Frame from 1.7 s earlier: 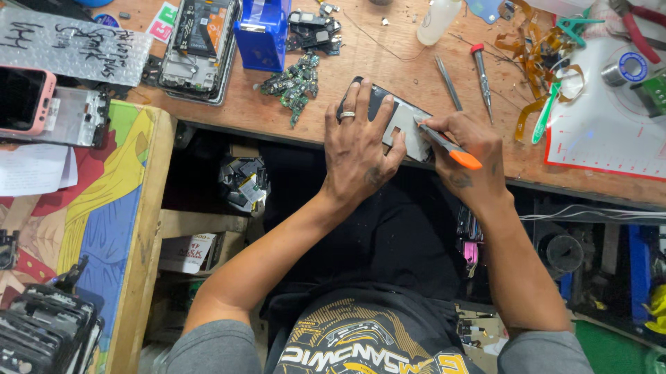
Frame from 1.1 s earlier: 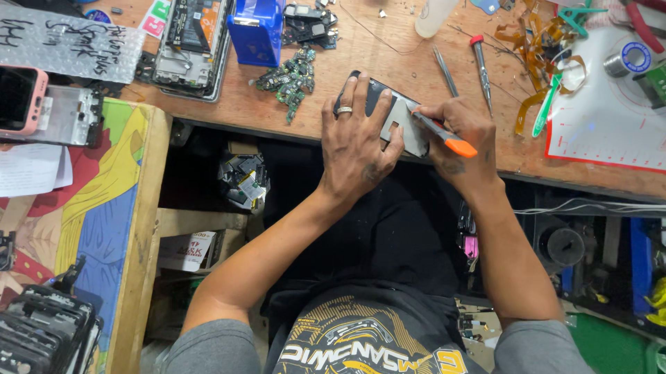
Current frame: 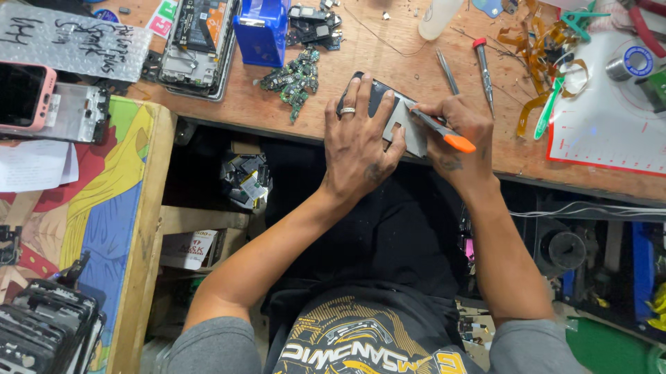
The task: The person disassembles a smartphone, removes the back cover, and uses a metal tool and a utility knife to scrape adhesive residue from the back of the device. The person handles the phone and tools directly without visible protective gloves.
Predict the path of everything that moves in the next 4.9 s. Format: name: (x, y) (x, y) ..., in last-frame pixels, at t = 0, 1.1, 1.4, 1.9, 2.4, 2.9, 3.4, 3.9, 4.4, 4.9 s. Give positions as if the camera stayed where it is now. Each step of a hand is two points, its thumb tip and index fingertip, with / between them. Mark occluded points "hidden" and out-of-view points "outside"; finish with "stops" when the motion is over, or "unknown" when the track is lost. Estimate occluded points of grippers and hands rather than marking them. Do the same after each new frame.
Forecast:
black and silver smartphone frame: (393, 115) (391, 117) (392, 115) (393, 114) (393, 115) (393, 115) (395, 116) (394, 116) (395, 118) (414, 128)
orange and black utility knife: (442, 131) (436, 131) (434, 133) (433, 129) (431, 123) (437, 126) (439, 124) (440, 118) (445, 115) (537, 130)
left hand: (399, 130)/(388, 92) (398, 130)/(387, 92) (397, 132)/(385, 92) (400, 131)/(388, 90) (399, 133)/(387, 90) (400, 131)/(388, 91) (400, 131)/(389, 90) (400, 131)/(388, 90) (404, 132)/(389, 91) (384, 154)/(399, 130)
right hand: (420, 116)/(426, 112) (413, 119)/(420, 111) (409, 121)/(416, 114) (412, 113)/(419, 106) (404, 109)/(416, 103) (411, 110)/(422, 108) (419, 111)/(422, 104) (419, 113)/(420, 102) (416, 109)/(424, 104) (493, 112)/(514, 106)

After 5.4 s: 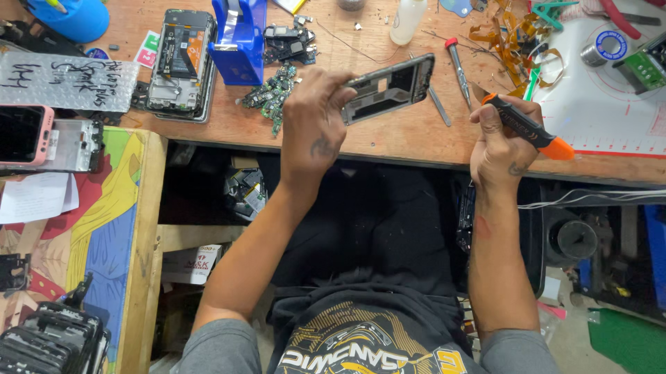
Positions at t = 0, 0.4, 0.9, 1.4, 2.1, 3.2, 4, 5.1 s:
black and silver smartphone frame: (385, 90) (387, 106) (353, 64) (392, 125) (380, 131) (368, 131) (372, 128) (307, 137)
orange and black utility knife: (522, 125) (519, 129) (471, 164) (511, 140) (443, 155) (396, 144) (455, 126) (483, 86)
left hand: (346, 97)/(354, 83) (360, 93)/(361, 81) (317, 70)/(311, 67) (358, 133)/(375, 120) (390, 145)/(372, 117) (372, 143)/(364, 109) (371, 140)/(363, 107) (257, 105)/(237, 86)
right hand: (484, 110)/(506, 104) (478, 109)/(501, 103) (441, 137)/(447, 129) (476, 121)/(487, 110) (432, 147)/(424, 135) (391, 133)/(390, 121) (427, 122)/(431, 118) (372, 167)/(404, 107)

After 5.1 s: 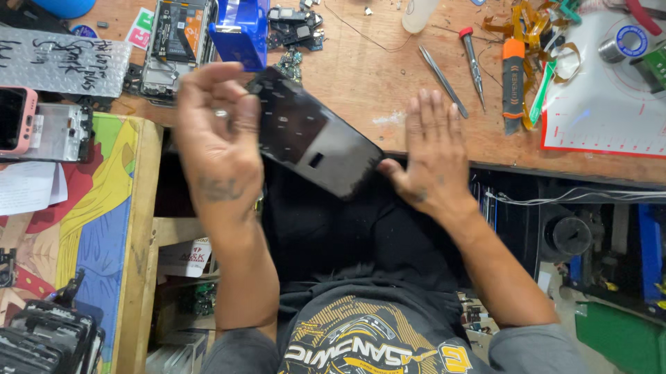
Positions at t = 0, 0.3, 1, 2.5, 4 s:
black and silver smartphone frame: (312, 133) (250, 129) (243, 114) (381, 117) (381, 116)
metal tweezers: (443, 80) (443, 80) (443, 80) (464, 83) (445, 171)
left hand: (258, 98)/(237, 76) (175, 96)/(142, 86) (172, 96)/(140, 84) (350, 106)/(364, 80) (388, 108)/(367, 76)
right hand: (376, 163)/(411, 100) (366, 184)/(363, 138) (358, 173)/(368, 129) (481, 95)/(480, 67) (441, 155)/(437, 146)

